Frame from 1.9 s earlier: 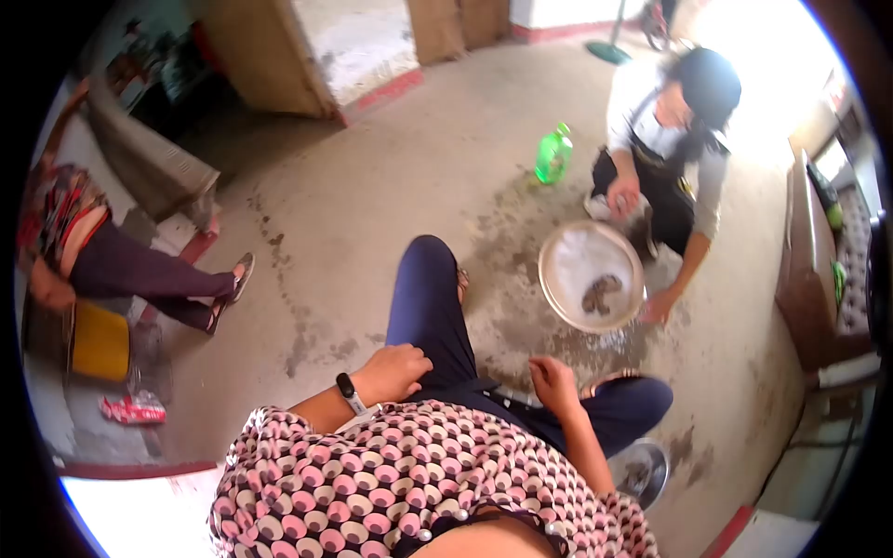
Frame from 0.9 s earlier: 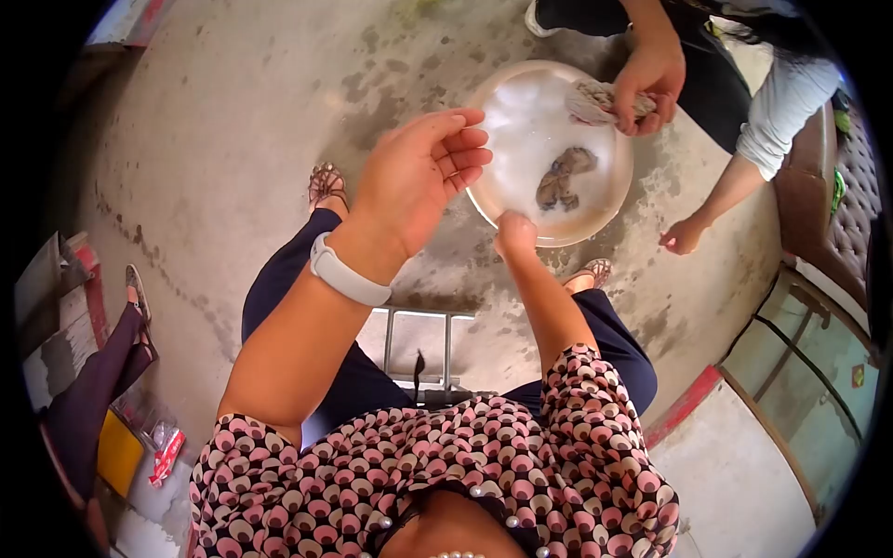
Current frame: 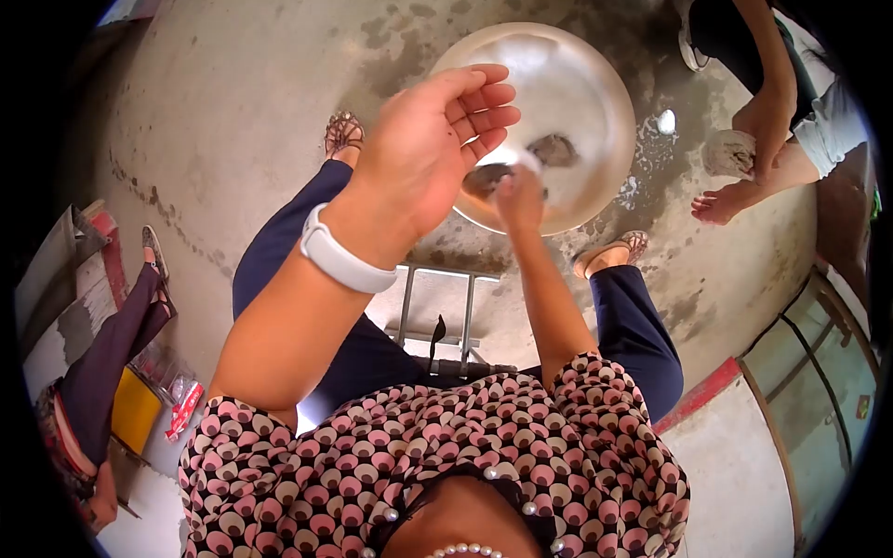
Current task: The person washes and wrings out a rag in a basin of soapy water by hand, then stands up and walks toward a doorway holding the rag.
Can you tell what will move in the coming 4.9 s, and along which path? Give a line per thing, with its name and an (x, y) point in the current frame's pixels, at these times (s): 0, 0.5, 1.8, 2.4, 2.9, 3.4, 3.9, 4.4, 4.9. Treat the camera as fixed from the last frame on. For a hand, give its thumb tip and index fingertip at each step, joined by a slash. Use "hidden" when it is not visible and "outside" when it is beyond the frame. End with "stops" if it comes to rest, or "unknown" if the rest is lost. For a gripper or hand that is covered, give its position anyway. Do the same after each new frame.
gray and blue rag: (522, 166) (529, 177) (550, 161) (541, 169) (571, 180) (538, 192) (571, 192) (525, 208) (577, 206)
left hand: (478, 72)/(503, 73) (496, 76)/(516, 79) (548, 127)/(571, 152) (524, 136)/(548, 143) (562, 155)/(581, 177) (522, 142)/(541, 159) (557, 178)/(565, 205) (533, 160)/(563, 178) (552, 191)/(573, 213)
right hand: (485, 181)/(491, 168) (509, 168)/(519, 163) (536, 161)/(554, 167) (513, 198)/(521, 159) (580, 119)/(566, 125) (470, 203)/(479, 192) (600, 110)/(563, 143) (462, 224)/(475, 208) (637, 158)/(594, 206)

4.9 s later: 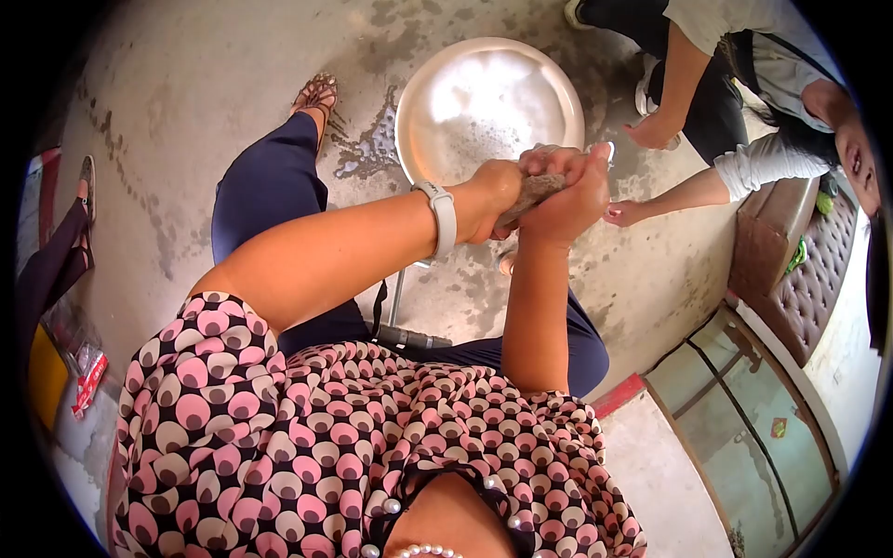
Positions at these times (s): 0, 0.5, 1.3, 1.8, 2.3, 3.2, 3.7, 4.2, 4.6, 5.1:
gray and blue rag: (532, 194) (545, 179) (509, 166) (487, 160) (476, 151) (554, 206) (513, 147) (509, 152) (517, 154) (542, 165)
left hand: (529, 167)/(544, 186) (515, 123)/(524, 155) (489, 86)/(497, 102) (471, 58)/(460, 71) (473, 63)/(469, 74) (528, 141)/(528, 154) (507, 117)/(528, 133) (521, 109)/(540, 137) (519, 129)/(529, 140) (525, 121)/(550, 135)
right hand: (608, 147)/(572, 174) (618, 158)/(581, 145) (541, 210)/(546, 201) (447, 153)/(451, 141) (488, 148)/(489, 144) (618, 232)/(621, 184) (546, 122)/(539, 137) (537, 158)/(534, 141) (536, 121)/(545, 139) (587, 158)/(582, 125)

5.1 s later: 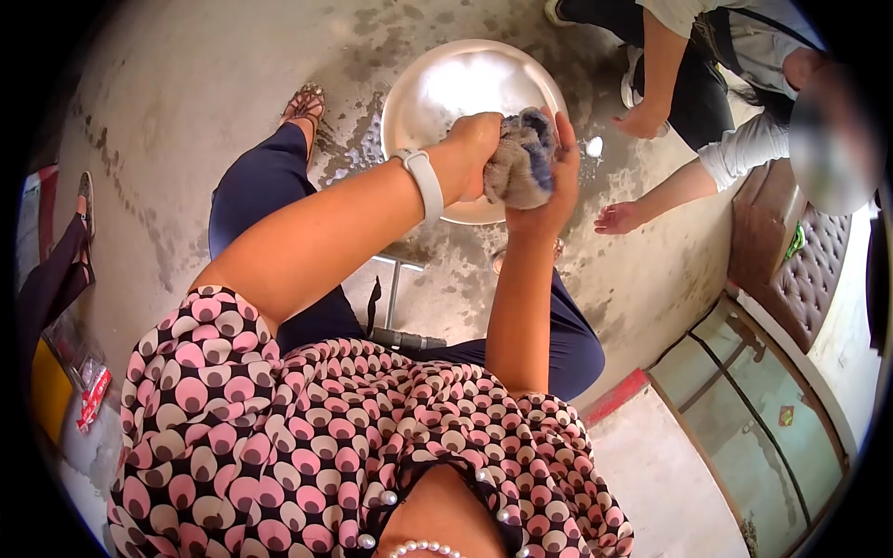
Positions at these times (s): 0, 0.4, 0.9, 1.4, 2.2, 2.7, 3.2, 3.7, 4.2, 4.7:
gray and blue rag: (520, 159) (506, 160) (508, 162) (521, 172) (468, 149) (484, 156) (539, 220) (511, 158) (505, 156) (514, 149)
left hand: (503, 117)/(528, 130) (495, 129)/(515, 140) (501, 138)/(526, 134) (496, 138)/(516, 150) (470, 99)/(461, 109) (479, 100)/(460, 108) (511, 143)/(502, 151) (512, 119)/(525, 137) (497, 131)/(510, 146) (492, 102)/(520, 118)
right hand: (562, 148)/(557, 116) (502, 136)/(494, 133) (557, 116)/(515, 134) (578, 142)/(547, 132) (453, 169)/(455, 160) (513, 167)/(504, 157) (602, 259)/(591, 253) (488, 147)/(501, 146) (531, 125)/(529, 128) (557, 144)/(536, 110)

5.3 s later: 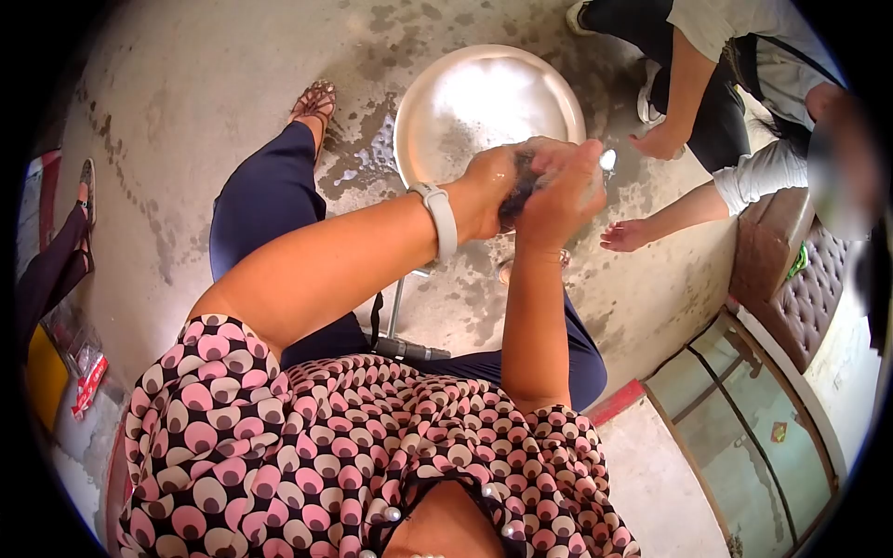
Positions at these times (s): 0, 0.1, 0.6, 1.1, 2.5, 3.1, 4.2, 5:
gray and blue rag: (522, 181) (529, 187) (550, 196) (533, 194) (508, 147) (492, 161) hidden (523, 165)
left hand: (531, 148)/(550, 161) (521, 160)/(536, 166) (531, 162)/(548, 171) (516, 151)/(516, 172) (506, 135)/(465, 122) (502, 112)/(499, 112) (509, 99)/(505, 106) (507, 119)/(526, 131)
right hand: (595, 141)/(549, 159) (616, 147)/(569, 166) (618, 162)/(594, 174) (594, 180)/(559, 162) (526, 188)/(540, 170) (486, 175)/(488, 170) (477, 167)/(475, 170) (555, 213)/(553, 221)

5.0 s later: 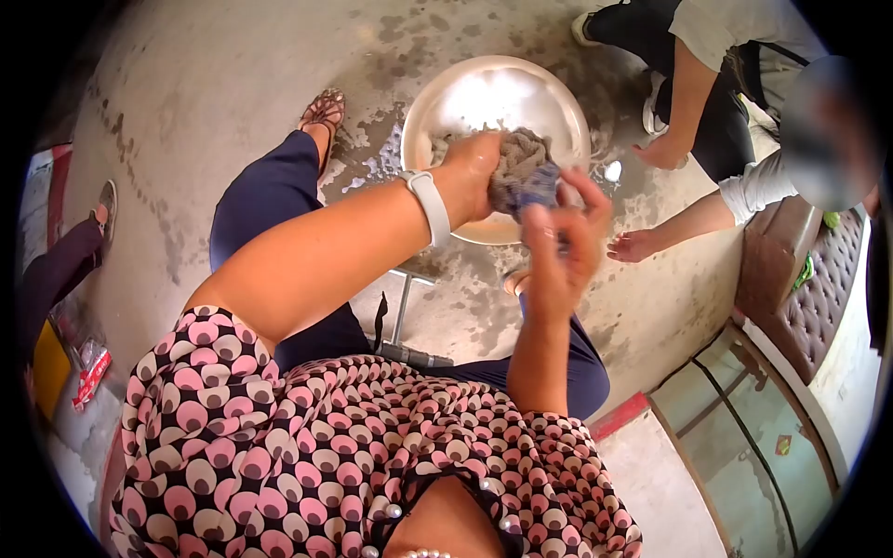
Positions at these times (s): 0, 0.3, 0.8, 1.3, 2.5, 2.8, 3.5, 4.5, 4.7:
gray and blue rag: (523, 173) (519, 137) (536, 189) (504, 196) (547, 196) (541, 190) (560, 194) (504, 166) (480, 160)
left hand: (510, 128)/(528, 140) (517, 125)/(534, 145) (538, 149)/(560, 168) (517, 148)/(532, 164) (536, 164)/(544, 174) (523, 149)/(529, 158) (542, 166)/(540, 177) (518, 185)/(503, 179) (517, 166)/(512, 167)
right hand: (553, 219)/(551, 227) (504, 154)/(507, 166) (582, 145)/(568, 137) (484, 167)/(496, 152) (607, 181)/(583, 163) (590, 214)/(589, 202) (637, 224)/(628, 217) (495, 184)/(495, 183) (493, 174)/(485, 174)

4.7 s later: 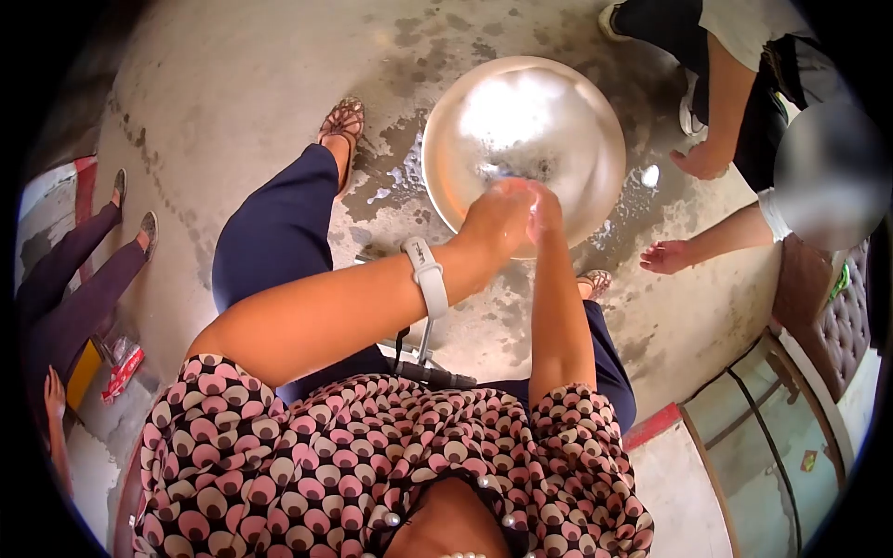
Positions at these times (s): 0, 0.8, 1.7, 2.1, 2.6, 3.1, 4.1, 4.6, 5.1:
gray and blue rag: (511, 170) (547, 231) (545, 219) (548, 220) (554, 201) (491, 167) (537, 178) (531, 179) (598, 262)
left hand: (538, 193)/(535, 190) (540, 190)/(555, 194) (549, 192)/(563, 213) (545, 199)/(559, 215) (527, 177)/(523, 180) (520, 197)/(493, 176) (538, 228)/(532, 215) (541, 213)/(540, 202) (542, 237)/(577, 181)
right hand: (524, 186)/(516, 185) (543, 275)/(549, 274) (564, 201)/(561, 196) (566, 193)/(553, 190) (609, 187)/(581, 189) (504, 194)/(511, 189) (561, 190)/(566, 188) (533, 194)/(528, 192) (641, 299)/(636, 257)

